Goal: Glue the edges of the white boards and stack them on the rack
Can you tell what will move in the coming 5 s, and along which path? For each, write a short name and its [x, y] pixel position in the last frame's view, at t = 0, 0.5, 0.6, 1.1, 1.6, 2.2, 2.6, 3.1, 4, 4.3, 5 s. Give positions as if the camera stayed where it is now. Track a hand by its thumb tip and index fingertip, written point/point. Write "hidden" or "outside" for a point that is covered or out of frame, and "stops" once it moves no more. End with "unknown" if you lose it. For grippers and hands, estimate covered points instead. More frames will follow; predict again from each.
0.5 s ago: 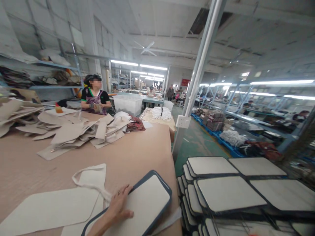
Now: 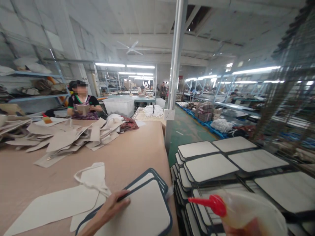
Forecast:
glue bottle with red nozzle: hidden [235, 194] [240, 186] [236, 192] [251, 213] [242, 204] [279, 140] [229, 185] hidden hidden [238, 195]
white board with dark blue trim: [135, 215] [135, 210] [135, 208] [132, 193] [129, 193] [129, 195] [131, 199] [130, 195] [127, 188] [125, 188] [123, 189]

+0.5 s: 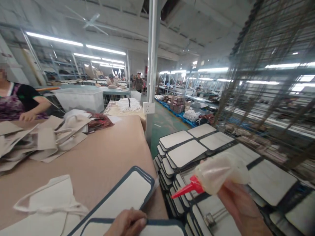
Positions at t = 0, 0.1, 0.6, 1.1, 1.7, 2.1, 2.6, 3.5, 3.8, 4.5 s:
glue bottle with red nozzle: [217, 174] [223, 168] [223, 175] [235, 190] [229, 184] [266, 128] [213, 169] hidden hidden [216, 173]
white board with dark blue trim: [123, 221] [123, 220] [118, 207] [115, 209] [114, 211] [118, 214] [115, 209] [110, 203] [108, 204] [105, 205]
right hand: [224, 173]/[217, 162] [228, 169]/[220, 153] [231, 174]/[224, 149] [246, 190]/[230, 158] [243, 185]/[225, 155] [247, 137]/[250, 109] [215, 170]/[213, 151] unknown

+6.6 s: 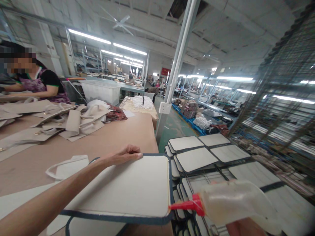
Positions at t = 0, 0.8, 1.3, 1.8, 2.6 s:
glue bottle with red nozzle: hidden [230, 187] [254, 175] [224, 168] [210, 177]
white board with dark blue trim: [123, 187] [138, 185] [152, 184] [156, 189] [151, 192]
left hand: [145, 155]/[135, 160] [143, 156]/[139, 164] [146, 164]/[145, 172] [146, 170]/[145, 181] [143, 171]/[146, 176]

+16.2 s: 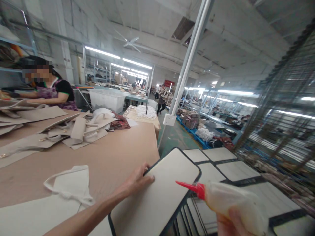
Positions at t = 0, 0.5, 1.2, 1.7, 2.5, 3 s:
glue bottle with red nozzle: [230, 201] [223, 186] [209, 186] [207, 186] [214, 199] [229, 204]
white board with dark blue trim: [155, 197] [174, 206] [173, 206] [170, 206] [165, 201] [167, 194]
left hand: [152, 178]/[152, 173] [158, 194]/[158, 191] [159, 194]/[157, 191] [156, 195]/[155, 191] [156, 199]/[159, 185] [159, 189]/[162, 176]
right hand: [230, 203]/[237, 205] [225, 185]/[238, 189] [208, 187]/[221, 187] [205, 187]/[217, 185] [217, 200]/[225, 195] [230, 206]/[236, 200]

